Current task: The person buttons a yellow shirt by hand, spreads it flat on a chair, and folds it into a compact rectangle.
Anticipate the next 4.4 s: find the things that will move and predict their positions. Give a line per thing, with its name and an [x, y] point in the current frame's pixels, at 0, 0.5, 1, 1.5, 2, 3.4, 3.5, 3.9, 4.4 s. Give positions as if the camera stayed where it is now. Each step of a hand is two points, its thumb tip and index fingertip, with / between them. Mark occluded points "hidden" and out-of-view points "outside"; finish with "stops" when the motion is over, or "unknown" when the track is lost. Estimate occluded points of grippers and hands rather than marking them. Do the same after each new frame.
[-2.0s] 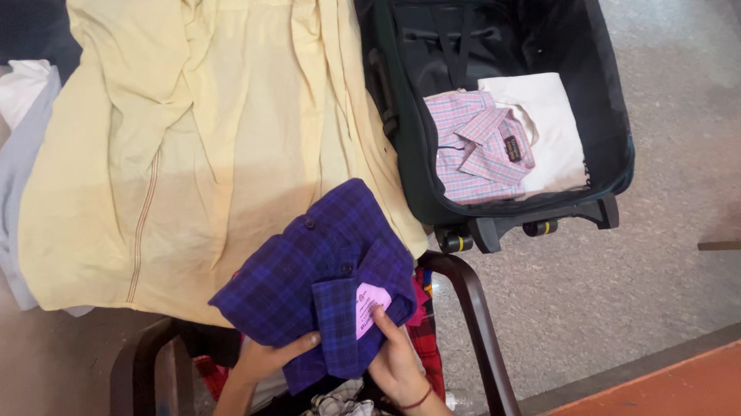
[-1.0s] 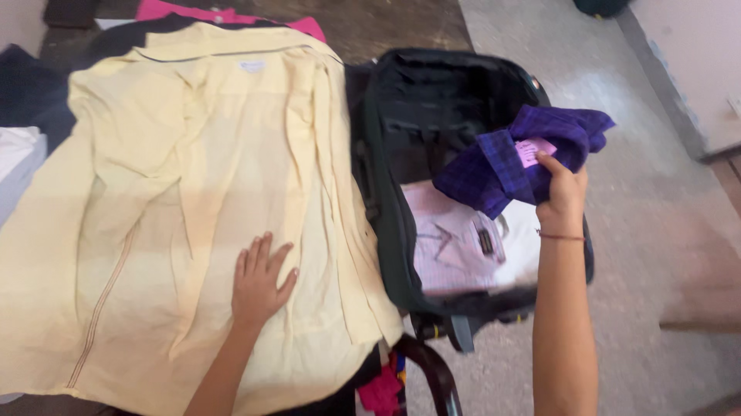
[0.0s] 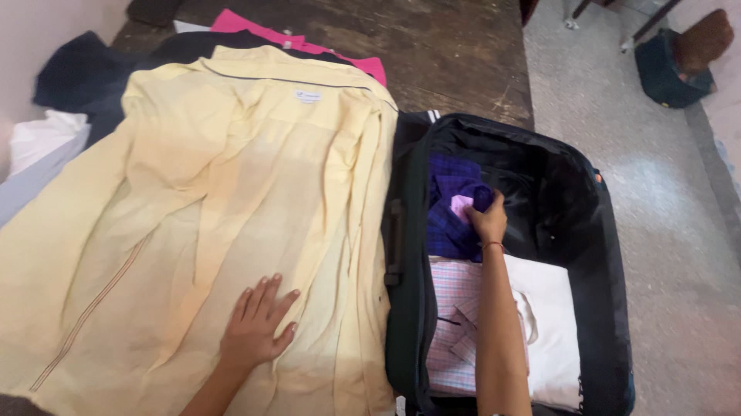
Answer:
yellow button-up shirt: [232, 237] [232, 237] [232, 237] [238, 262] [236, 253] [226, 249] [212, 253] [210, 249] [258, 249]
left hand: [293, 319]/[293, 288] [295, 321]/[293, 288] [280, 351]/[278, 305] [61, 315]/outside [42, 299]/[43, 290] outside outside [6, 284]/outside [198, 366]/[202, 364]
right hand: [467, 207]/[494, 189] [454, 314]/[455, 272] [378, 397]/[385, 379] outside/[402, 405] outside outside outside outside outside/[265, 413]

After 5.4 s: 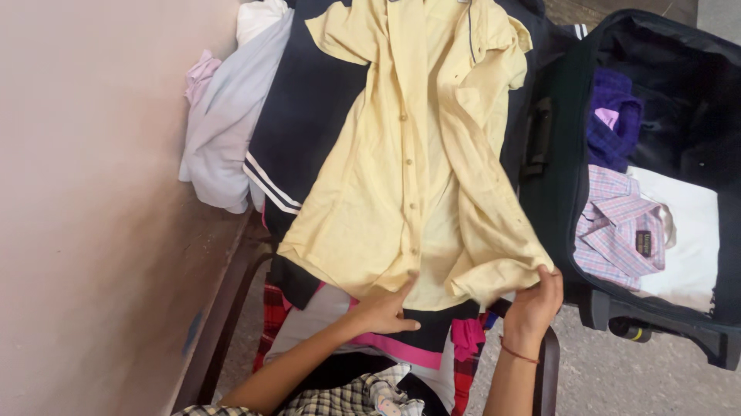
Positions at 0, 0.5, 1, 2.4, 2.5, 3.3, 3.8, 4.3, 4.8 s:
yellow button-up shirt: [411, 150] [408, 153] [412, 153] [415, 159] [415, 160] [414, 162] [415, 158] [415, 163] [421, 166]
left hand: [416, 327]/[418, 280] [400, 275]/[404, 262] [405, 258]/[408, 248] [424, 262]/[419, 260] [423, 262]/[419, 262] [422, 257]/[414, 253] [413, 252]/[410, 257] [398, 288]/[385, 299] [415, 249]/[408, 246]
right hand: [542, 268]/[537, 258] [487, 275]/[483, 272] [492, 277]/[487, 276] [431, 267]/[436, 265] [429, 266]/[435, 264] [421, 261]/[427, 263] [423, 259]/[417, 259] [442, 274]/[456, 254] [498, 288]/[504, 272]

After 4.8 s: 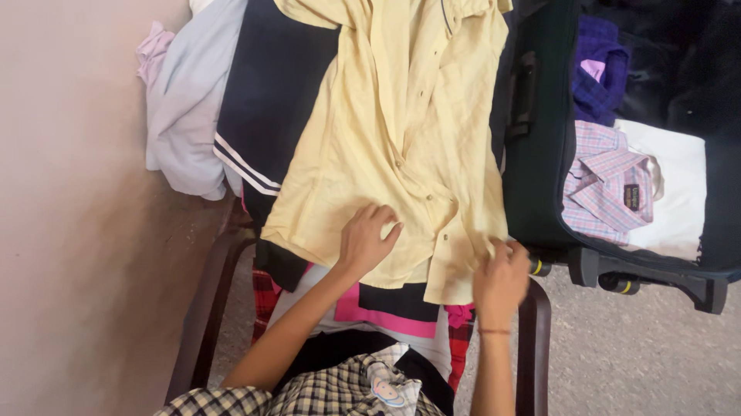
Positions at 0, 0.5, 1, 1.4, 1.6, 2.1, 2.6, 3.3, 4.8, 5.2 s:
yellow button-up shirt: [399, 136] [398, 131] [401, 130] [399, 133] [400, 135] [398, 134] [399, 136] [400, 137] [381, 150] [380, 152]
left hand: [400, 225]/[392, 222] [428, 199]/[422, 196] [435, 197]/[427, 197] [418, 223]/[410, 219] [421, 223]/[417, 218] [423, 227]/[418, 227] [423, 226]/[422, 224] [416, 228]/[418, 233] [396, 239]/[395, 238] [397, 237]/[395, 236]
right hand: [487, 257]/[493, 241] [443, 199]/[447, 195] [447, 208]/[452, 210] [452, 206]/[454, 209] [427, 217]/[429, 210] [431, 233]/[433, 227] [431, 235]/[435, 229] [422, 235]/[421, 234] [403, 244]/[411, 239] [405, 242]/[410, 239]

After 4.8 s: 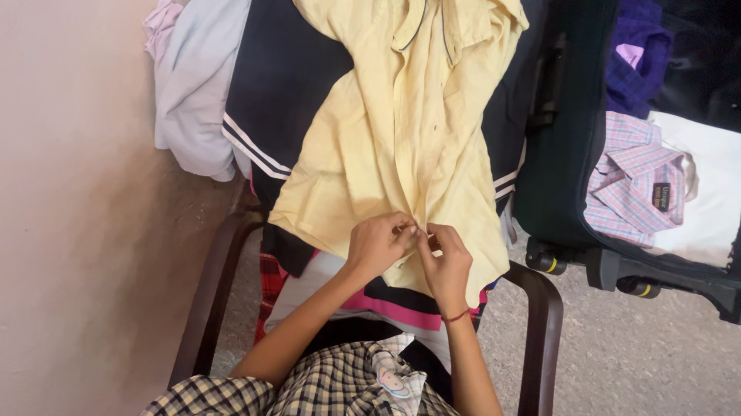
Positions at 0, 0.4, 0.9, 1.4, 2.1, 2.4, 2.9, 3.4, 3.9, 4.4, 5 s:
yellow button-up shirt: [403, 133] [402, 135] [403, 137] [404, 137] [405, 137] [402, 139] [401, 158] stops
left hand: [414, 229]/[412, 227] [415, 227]/[413, 225] [412, 224]/[409, 222] [414, 217]/[418, 223] [415, 219]/[412, 192] [414, 233]/[420, 204] [389, 294]/[381, 278] [394, 241]/[377, 230] [414, 232]/[415, 226] [401, 224]/[391, 225] [411, 228]/[406, 226]
right hand: [421, 234]/[430, 229] [424, 232]/[429, 229] [419, 235]/[420, 226] [417, 228]/[424, 221] [412, 236]/[425, 220] [416, 241]/[415, 234] [399, 237]/[415, 244] [410, 247]/[413, 250] [420, 242]/[419, 240] [426, 236]/[432, 239] [417, 238]/[420, 234]

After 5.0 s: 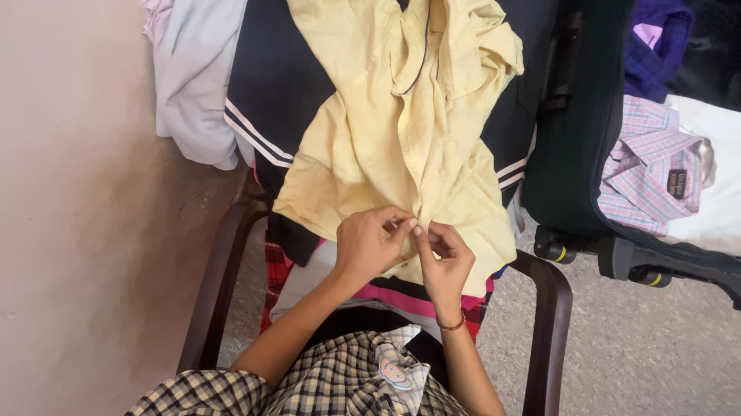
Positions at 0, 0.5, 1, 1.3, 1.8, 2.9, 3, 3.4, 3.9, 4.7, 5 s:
left hand: [414, 220]/[409, 218] [422, 227]/[414, 220] [411, 217]/[406, 221] [415, 217]/[409, 218] [411, 215]/[395, 183] [397, 207]/[396, 195] [407, 205]/[407, 194] [412, 193]/[415, 189] [406, 201]/[400, 199] [411, 198]/[405, 197] [415, 200]/[410, 206]
right hand: [420, 231]/[423, 226] [417, 228]/[427, 228] [414, 229]/[416, 227] [416, 227]/[421, 226] [416, 229]/[420, 226] [427, 215]/[423, 211] [423, 215]/[422, 207] [423, 210]/[423, 209] [426, 213]/[429, 215] [424, 215]/[422, 208] [413, 210]/[422, 208]

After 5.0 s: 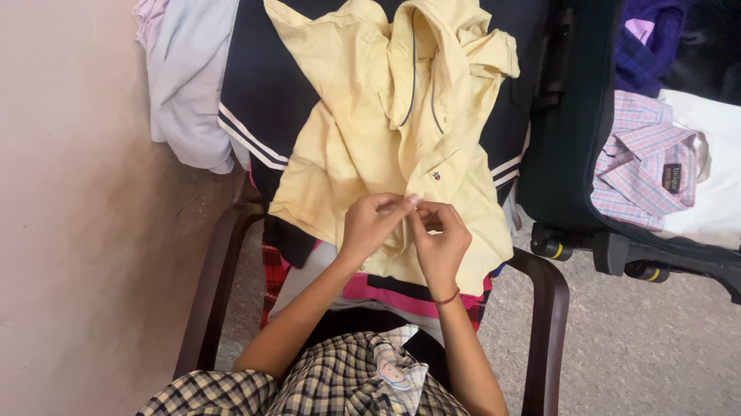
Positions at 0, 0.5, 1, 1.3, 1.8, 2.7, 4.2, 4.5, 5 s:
yellow button-up shirt: [397, 148] [398, 151] [397, 151] [395, 160] [397, 162] [395, 159] [396, 162] stops
left hand: [412, 200]/[407, 206] [412, 201]/[409, 194] [409, 208]/[387, 166] [416, 246]/[420, 217] [405, 221]/[400, 207] [421, 202]/[415, 201] [411, 204]/[402, 210] [407, 229]/[403, 236] [399, 217]/[404, 205]
right hand: [411, 209]/[419, 207] [416, 209]/[421, 209] [421, 211]/[415, 211] [430, 207]/[426, 217] [442, 208]/[438, 208] [427, 212]/[435, 207] [432, 208]/[422, 212] [451, 207]/[438, 209] [457, 213]/[447, 210]

